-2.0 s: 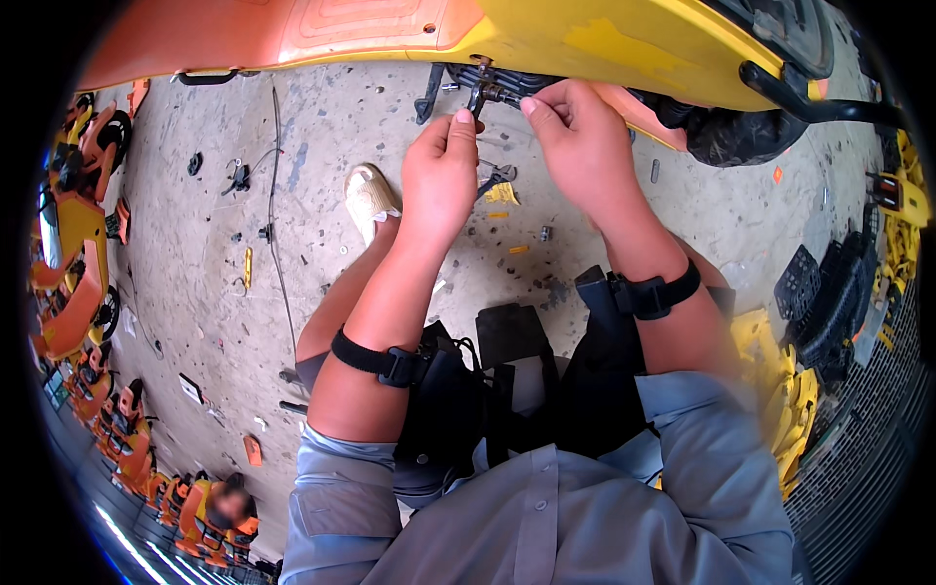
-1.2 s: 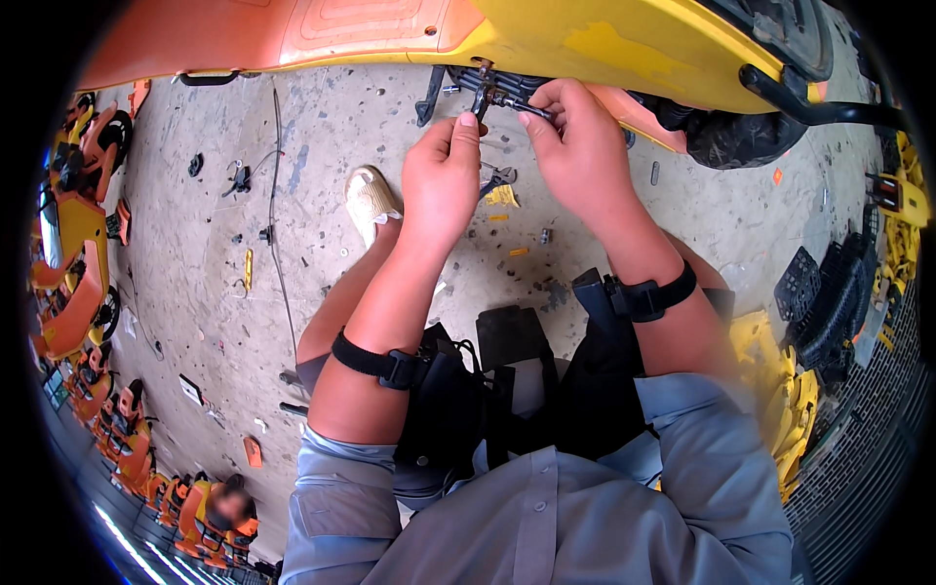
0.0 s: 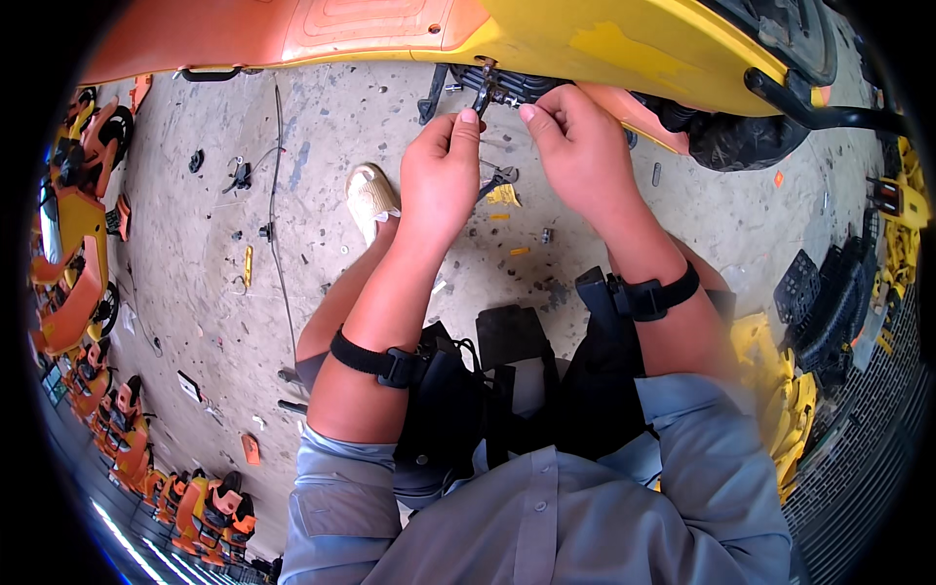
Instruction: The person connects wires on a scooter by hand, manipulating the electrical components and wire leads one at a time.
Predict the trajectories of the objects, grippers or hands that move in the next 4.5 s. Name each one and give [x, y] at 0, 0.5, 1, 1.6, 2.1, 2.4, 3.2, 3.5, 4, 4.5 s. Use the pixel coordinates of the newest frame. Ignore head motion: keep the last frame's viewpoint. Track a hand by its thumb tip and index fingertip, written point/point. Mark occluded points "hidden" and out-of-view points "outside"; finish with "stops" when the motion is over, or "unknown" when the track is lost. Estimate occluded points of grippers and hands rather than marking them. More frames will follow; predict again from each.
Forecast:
slim metal socket driver: [519, 104] [526, 110] [534, 111] [532, 110] [537, 118] [520, 104] [521, 101] [529, 108] [520, 102] [519, 100]
right hand: [527, 105]/[540, 120] [536, 94]/[533, 130] [542, 99]/[537, 132] [521, 118]/[537, 108] [539, 98]/[536, 134] [527, 98]/[523, 131] [527, 98]/[527, 121] [538, 96]/[531, 134] [525, 103]/[530, 126] [523, 106]/[534, 122]

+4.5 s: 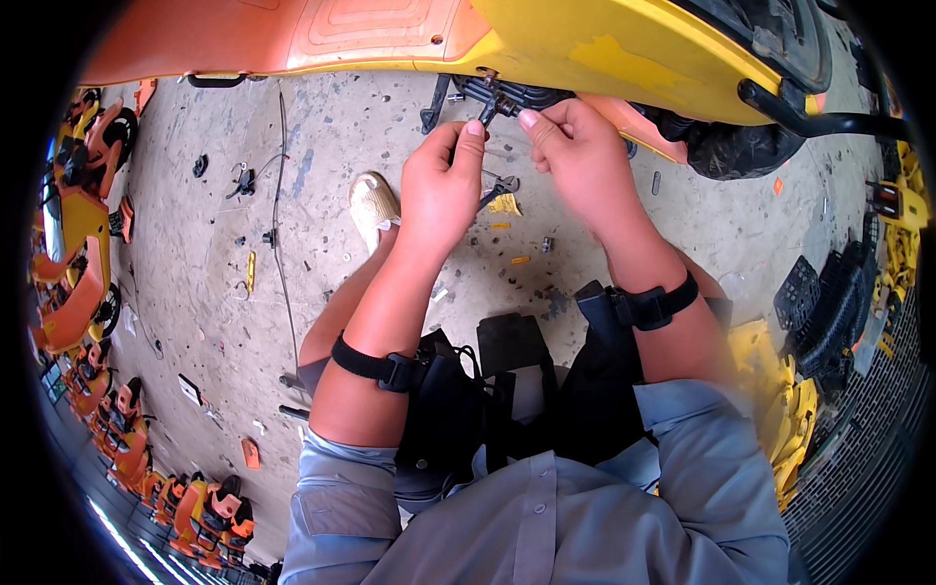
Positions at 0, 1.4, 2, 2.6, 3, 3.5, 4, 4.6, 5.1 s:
black-handled wrench: [487, 113] [477, 105] [476, 106] [480, 108] [478, 106] [476, 107] [470, 104] stops
left hand: [477, 127]/[482, 143] [467, 120]/[474, 132] [465, 120]/[472, 134] [471, 124]/[477, 133] [468, 121]/[472, 129] [468, 122]/[471, 132] [462, 118]/[467, 130] stops
right hand: [523, 119]/[534, 134] [532, 108]/[528, 133] [523, 114]/[526, 120] [531, 120]/[535, 126] [543, 105]/[525, 138] [527, 108]/[527, 125] [528, 112]/[531, 127] [530, 111]/[531, 130] [525, 120]/[535, 125]

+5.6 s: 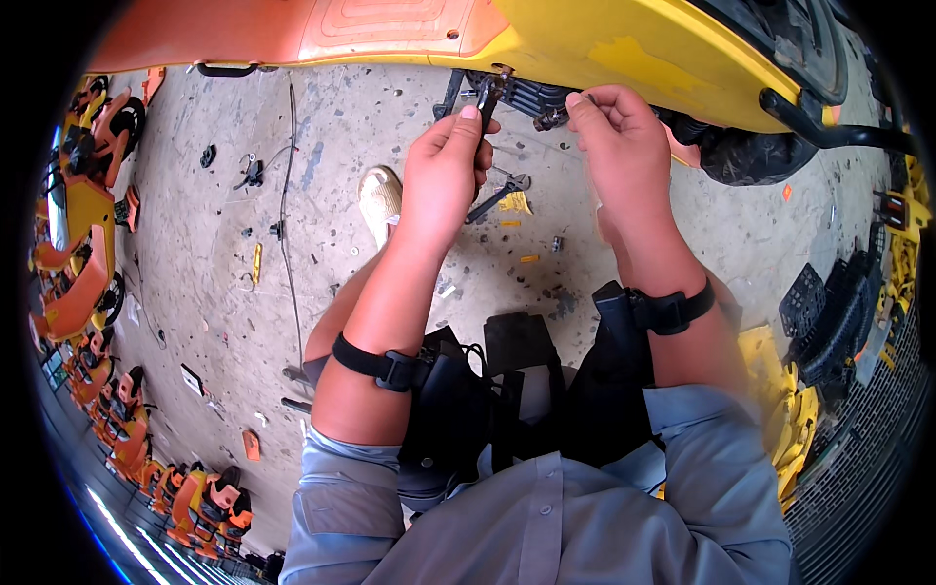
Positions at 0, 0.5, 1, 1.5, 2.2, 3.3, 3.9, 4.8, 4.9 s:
black-handled wrench: [486, 111] [492, 115] [498, 114] [501, 112] [508, 111] [499, 103] stops
slim metal socket driver: [562, 116] [559, 111] [549, 107] [548, 105] [557, 99] [553, 92] [550, 101] stops
left hand: [472, 111]/[498, 132] [476, 112]/[508, 136] [483, 112]/[512, 137] [486, 113]/[514, 139] stops
right hand: [572, 101]/[576, 106] [564, 112]/[563, 97] [559, 118]/[557, 100] [556, 115]/[559, 102] [566, 115]/[566, 95] [572, 95]/[567, 109] [562, 106]/[561, 107] [558, 108]/[559, 129] [567, 100]/[560, 133]

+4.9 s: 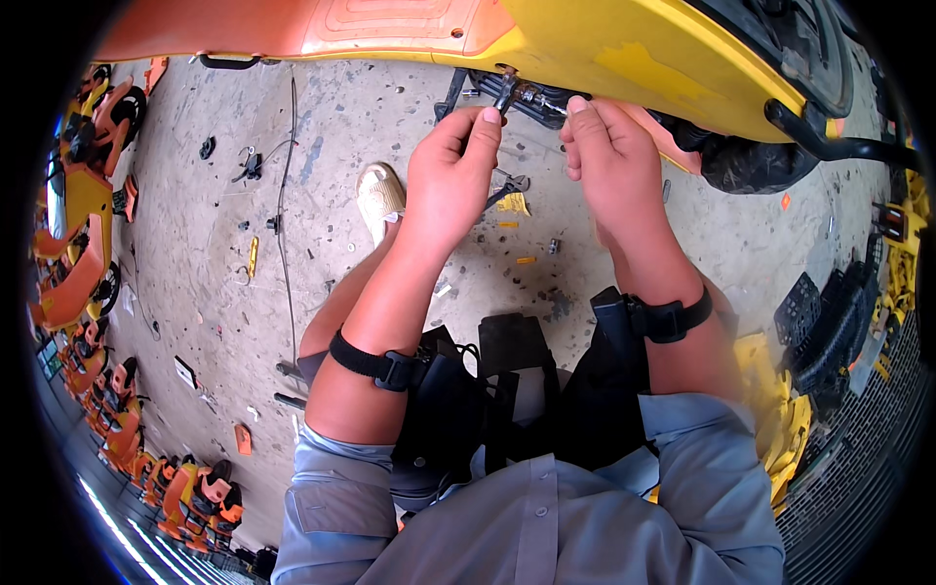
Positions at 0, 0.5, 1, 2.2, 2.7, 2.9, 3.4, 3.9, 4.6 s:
right hand: [570, 103]/[562, 136] [563, 104]/[558, 127] [553, 114]/[555, 121] [566, 98]/[554, 142] [554, 121]/[555, 126] [552, 122]/[558, 119] [564, 130]/[556, 112] [559, 121]/[562, 108] [558, 109]/[558, 137]

